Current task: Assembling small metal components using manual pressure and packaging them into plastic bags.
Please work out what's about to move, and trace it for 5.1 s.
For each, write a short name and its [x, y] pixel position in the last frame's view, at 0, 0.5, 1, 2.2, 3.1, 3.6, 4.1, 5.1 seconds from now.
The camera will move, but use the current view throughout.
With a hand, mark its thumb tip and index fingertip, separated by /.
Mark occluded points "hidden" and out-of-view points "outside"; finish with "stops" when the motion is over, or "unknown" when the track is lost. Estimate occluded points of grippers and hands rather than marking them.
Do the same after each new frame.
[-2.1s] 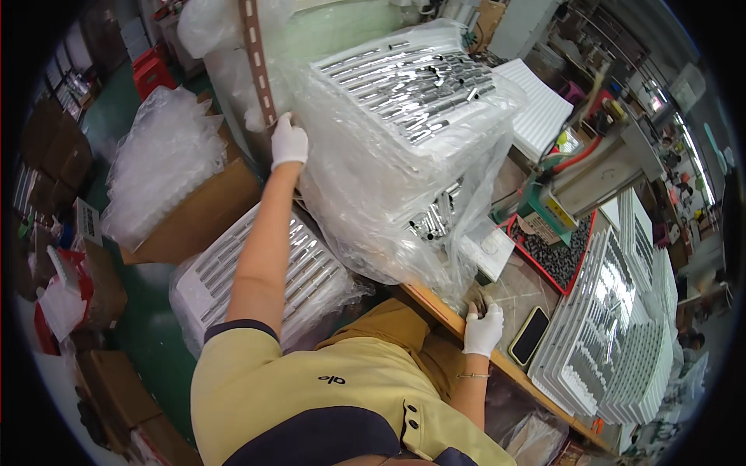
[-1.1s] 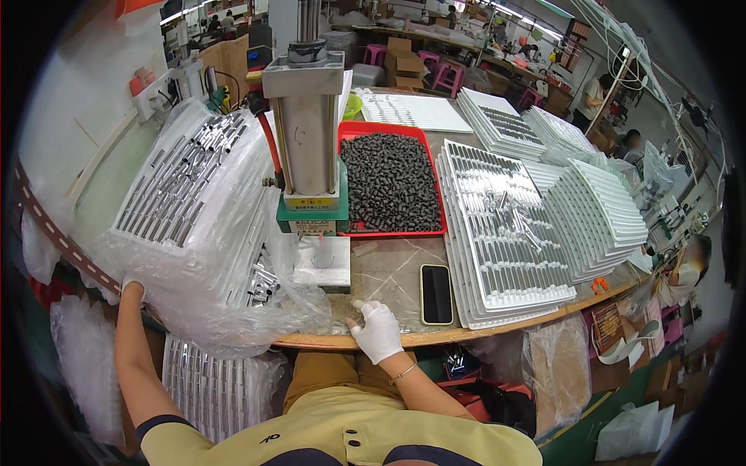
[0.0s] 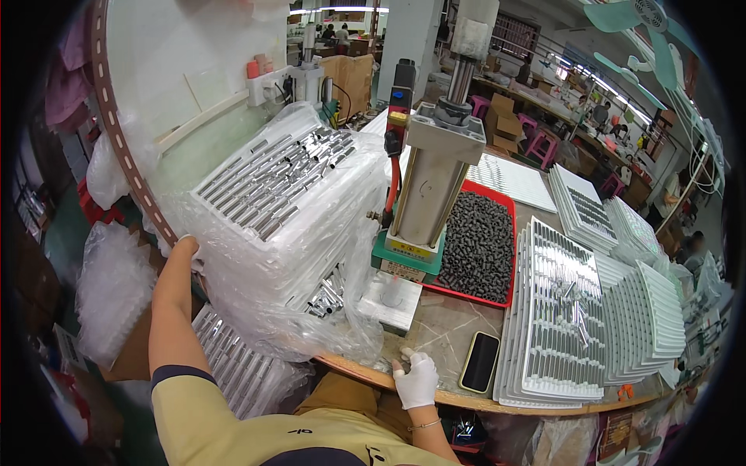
yellow-handled scissors: hidden hidden hidden [212, 338] [423, 374] [480, 368] [456, 361] [417, 399]
left hand: [190, 267]/[188, 256] [187, 268]/[186, 255] [190, 261]/[191, 246] [200, 353]/[195, 335] [408, 404]/[401, 394] [370, 351]/[387, 323] [378, 347]/[403, 333] [376, 336]/[392, 360]
right hand: [393, 364]/[404, 353] [393, 365]/[403, 354] [391, 366]/[398, 355] [393, 373]/[398, 367] [423, 383]/[407, 382] [445, 368]/[450, 365] [421, 369]/[432, 366] [403, 421]/[423, 425]

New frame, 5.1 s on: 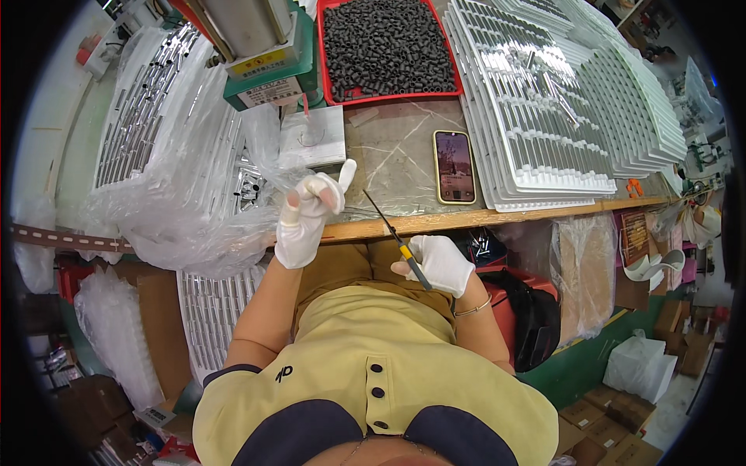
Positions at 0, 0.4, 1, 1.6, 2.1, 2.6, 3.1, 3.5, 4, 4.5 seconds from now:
yellow-handled scissors: [399, 239] [388, 242] [397, 237] [398, 231] [401, 233] [425, 208] [426, 182] [428, 182] [390, 234] [387, 231]
left hand: [289, 190]/[329, 207] [363, 260]/[363, 246] [379, 262]/[376, 249] [373, 265]/[377, 246] [376, 271]/[379, 252] [337, 234]/[367, 181] [310, 218]/[358, 176] [313, 214]/[359, 197] [295, 195]/[337, 186] [315, 199]/[358, 199]
right hand: [395, 271]/[420, 267] [379, 274]/[408, 271] [385, 264]/[411, 267] [388, 257]/[412, 266] [389, 260]/[411, 266] [400, 232]/[413, 234] [394, 203]/[408, 201] [402, 200]/[415, 200] [384, 260]/[397, 268] [376, 257]/[398, 265]

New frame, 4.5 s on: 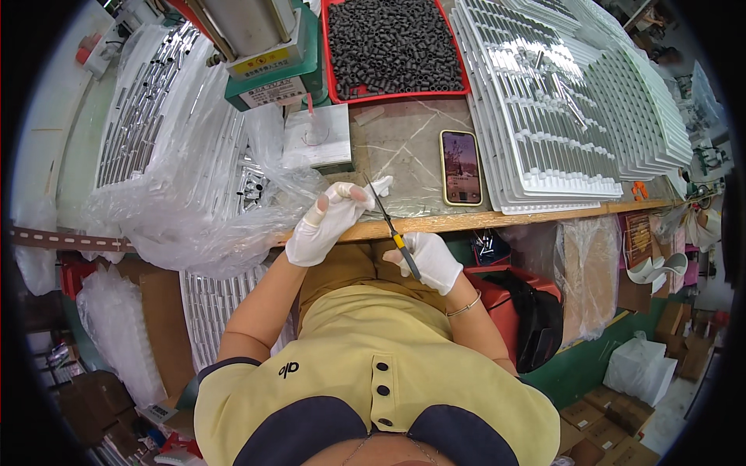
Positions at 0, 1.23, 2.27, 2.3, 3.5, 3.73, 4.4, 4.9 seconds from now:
yellow-handled scissors: [393, 231] [405, 211] [397, 188] [402, 186] [405, 149] [415, 153] [399, 165] [393, 166]
white glove fingertip scraps: [382, 189] [382, 189] [382, 189] [382, 189] [123, 275] [117, 291] [397, 290] [494, 296]
left hand: [320, 200]/[364, 200] [311, 190]/[353, 165] [357, 192]/[351, 190] [364, 195]/[357, 190] [141, 265]/[137, 267] [126, 281]/[123, 281] [370, 277]/[372, 273] [476, 293]/[477, 289]
right hand: [381, 258]/[403, 266] [376, 233]/[390, 227] [398, 217]/[410, 215] [404, 215]/[418, 214] [411, 169]/[423, 167] [416, 173]/[427, 165] [420, 175]/[422, 176] [542, 215]/[530, 227]

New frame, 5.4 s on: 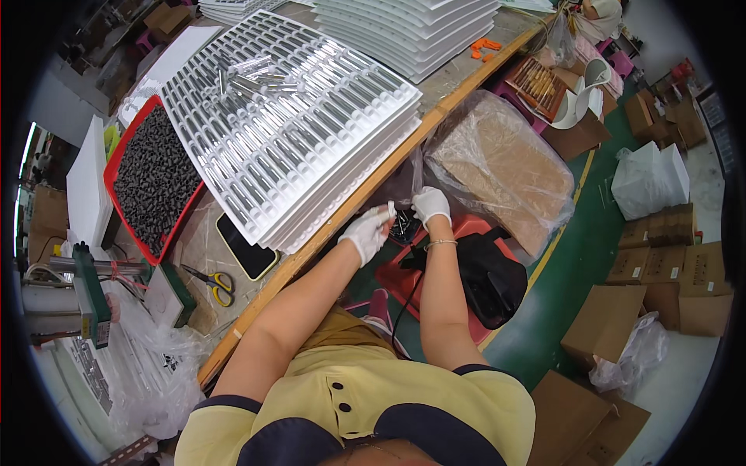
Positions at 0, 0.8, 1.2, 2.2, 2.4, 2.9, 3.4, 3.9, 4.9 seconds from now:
yellow-handled scissors: [212, 281] [212, 281] [212, 281] [193, 399] [161, 440] hidden hidden hidden hidden
left hand: [386, 213]/[387, 209] [359, 278]/[357, 264] [219, 382]/[222, 379] [182, 432]/[171, 414] [165, 444]/[157, 441] [148, 416]/[152, 413] [148, 418]/[144, 419] [171, 365]/[161, 362] [184, 358]/[181, 348]
right hand: [415, 196]/[414, 200] [384, 227]/[385, 222] [248, 301]/[261, 286] [209, 413]/[202, 406] [211, 409]/[207, 402] [224, 381]/[217, 375] [234, 337]/[227, 327] [186, 206]/[191, 199] [212, 237]/[211, 231]

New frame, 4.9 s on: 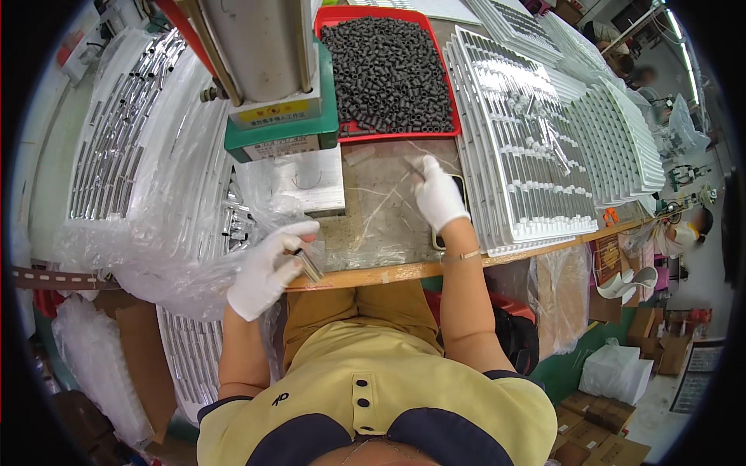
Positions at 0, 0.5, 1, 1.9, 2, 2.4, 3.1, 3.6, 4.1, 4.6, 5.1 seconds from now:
metal tweezers: [413, 168] [416, 126] [410, 132] [463, 212] [525, 188] [544, 172] [369, 216] [319, 168] [419, 152] [429, 130] [412, 119]
shiny metal sleeve: [308, 264] [267, 229] [337, 194] [401, 225] [400, 225] [383, 225] [328, 225] [313, 161] [303, 166] stops
shiny metal sleeve: hidden hidden hidden hidden hidden hidden hidden hidden hidden [238, 217] [309, 209]
slim silver tube: hidden hidden hidden hidden hidden hidden [347, 212] [315, 169] [306, 176] stops
left hand: [294, 255]/[295, 241] [268, 230]/[264, 224] [347, 211]/[339, 196] [395, 235]/[390, 222] [393, 233]/[388, 220] [380, 237]/[374, 218] [353, 233]/[341, 210] [247, 234]/[244, 228] [244, 228]/[246, 224] [242, 234]/[235, 226] [290, 203]/[299, 199]
right hand: [414, 178]/[415, 172] [423, 133]/[426, 132] [422, 136]/[420, 136] [480, 219]/[480, 212] [526, 197]/[529, 193] [544, 170]/[555, 171] [347, 229]/[349, 208] [313, 173]/[324, 164] [422, 162]/[424, 163] [428, 135]/[433, 132] [416, 122]/[420, 123]

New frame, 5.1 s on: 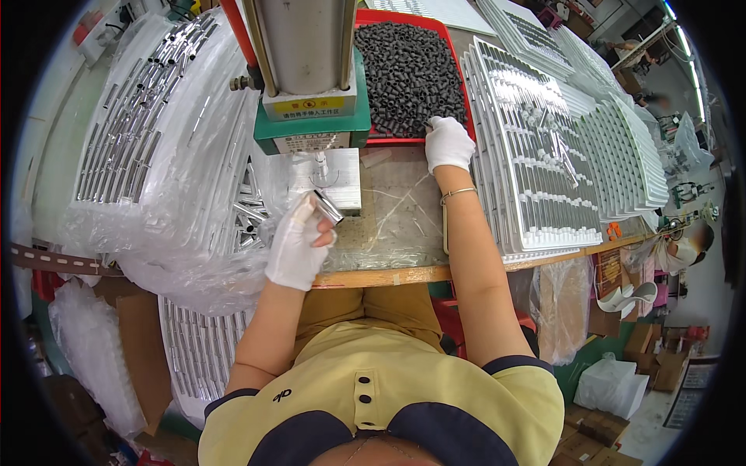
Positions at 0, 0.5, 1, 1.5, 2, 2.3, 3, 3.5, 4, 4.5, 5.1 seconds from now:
metal tweezers: [429, 126] [419, 212] [437, 236] [565, 164] [522, 187] [399, 223] [335, 168] [367, 226] [369, 248] [456, 191] [452, 138]
shiny metal sleeve: [321, 164] [321, 164] [321, 164] [321, 164] [321, 164] [321, 164] [278, 168] [345, 266] [336, 273] hidden hidden
shiny metal sleeve: [328, 206] [369, 208] [416, 240] [412, 242] [397, 223] [359, 231] [332, 158] [325, 164] stops
slim silver tube: [322, 175] [322, 175] [322, 175] [322, 175] [322, 175] [322, 175] [278, 178] [350, 249] [349, 259] hidden hidden
slim silver tube: hidden hidden hidden [569, 161] [529, 181] [384, 217] [333, 166] [326, 175] stops
left hand: [309, 199]/[317, 196] [352, 202]/[359, 202] [408, 245]/[411, 234] [410, 260]/[413, 245] [395, 239]/[391, 223] [373, 242]/[365, 225] [299, 176]/[285, 166] [347, 267]/[350, 257] [352, 273]/[343, 257] [240, 225]/[242, 219] [248, 226]/[249, 226]
right hand: [432, 128]/[436, 130] [439, 218]/[436, 210] [462, 242]/[459, 239] [561, 170]/[571, 165] [524, 180]/[522, 176] [385, 225]/[387, 212] [331, 175]/[335, 160] [353, 251]/[349, 227] [351, 265]/[350, 249] [448, 196]/[458, 184] [459, 143]/[457, 141]

